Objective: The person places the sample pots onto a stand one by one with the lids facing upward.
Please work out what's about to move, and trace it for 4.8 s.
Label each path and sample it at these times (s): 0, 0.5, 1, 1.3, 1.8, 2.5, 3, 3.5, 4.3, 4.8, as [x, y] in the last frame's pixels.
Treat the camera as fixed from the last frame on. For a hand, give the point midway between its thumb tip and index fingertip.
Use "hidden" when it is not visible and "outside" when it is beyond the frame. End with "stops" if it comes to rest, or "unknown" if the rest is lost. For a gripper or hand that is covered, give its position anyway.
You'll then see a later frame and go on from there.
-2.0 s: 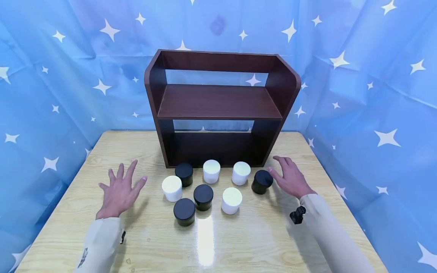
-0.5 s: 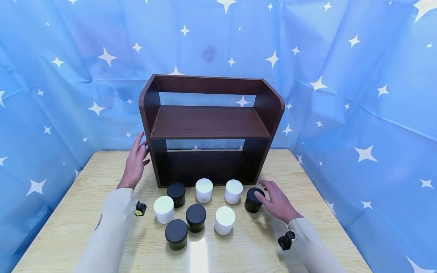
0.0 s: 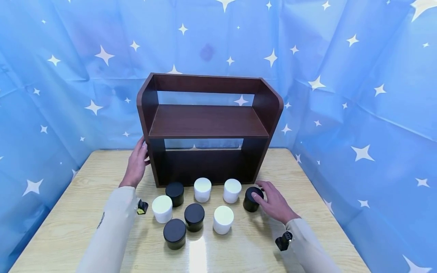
black sample pot: [253, 199] [253, 199] [253, 198] [253, 198] [254, 199] [253, 199] [252, 197] [252, 192] [249, 185] [251, 183]
right hand: [259, 188] [257, 192] [255, 196] [256, 196] [256, 195] [255, 197] [255, 195] [255, 190] [252, 182] [253, 181]

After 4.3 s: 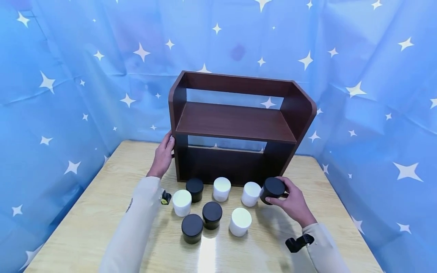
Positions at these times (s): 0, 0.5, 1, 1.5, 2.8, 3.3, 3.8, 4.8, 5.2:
black sample pot: [272, 190] [274, 189] [274, 185] [277, 181] [279, 174] [277, 172] [276, 171] [278, 163] [280, 161]
right hand: [275, 188] [276, 187] [278, 182] [279, 179] [283, 171] [279, 169] [278, 168] [281, 161] [282, 158]

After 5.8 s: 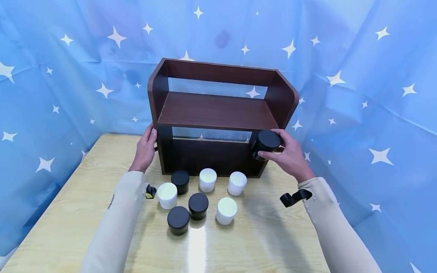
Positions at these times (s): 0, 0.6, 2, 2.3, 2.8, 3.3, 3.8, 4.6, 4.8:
black sample pot: [266, 146] [266, 139] [261, 118] [260, 117] [258, 114] [256, 112] [255, 111] [254, 108] [254, 107]
right hand: [269, 143] [269, 135] [265, 114] [265, 112] [263, 108] [261, 106] [263, 104] stops

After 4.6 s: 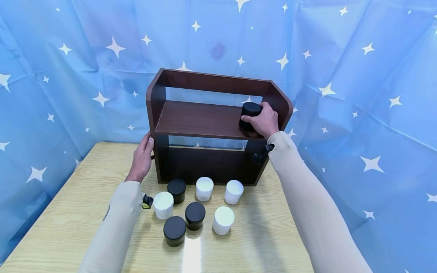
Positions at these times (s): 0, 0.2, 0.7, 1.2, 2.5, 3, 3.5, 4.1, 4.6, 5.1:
right hand: [257, 110] [257, 110] [256, 109] [256, 108] [256, 104] [254, 101] [243, 114] [228, 144] [230, 159] [234, 168]

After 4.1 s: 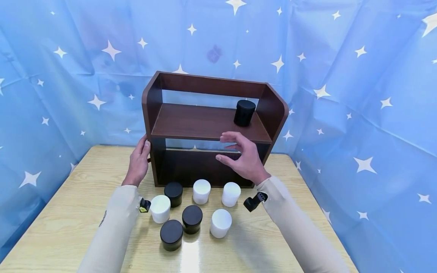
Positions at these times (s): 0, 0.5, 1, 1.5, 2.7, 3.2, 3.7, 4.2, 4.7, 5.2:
white sample pot: [231, 194] [231, 194] [231, 194] [231, 194] [231, 194] [231, 193] [231, 193] [233, 193] [234, 189] [235, 185]
right hand: [225, 146] [227, 161] [230, 170] [234, 180] [236, 187] [234, 191] [234, 192] [235, 192] [237, 188] [238, 184]

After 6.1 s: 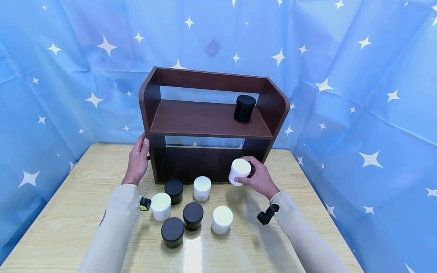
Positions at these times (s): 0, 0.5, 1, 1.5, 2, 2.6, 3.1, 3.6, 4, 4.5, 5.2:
white sample pot: [240, 172] [241, 167] [243, 164] [243, 161] [243, 157] [244, 147] [246, 130] [248, 123] [248, 121] stops
right hand: [243, 170] [244, 165] [246, 161] [246, 159] [246, 153] [247, 143] [250, 126] [252, 118] [254, 115] stops

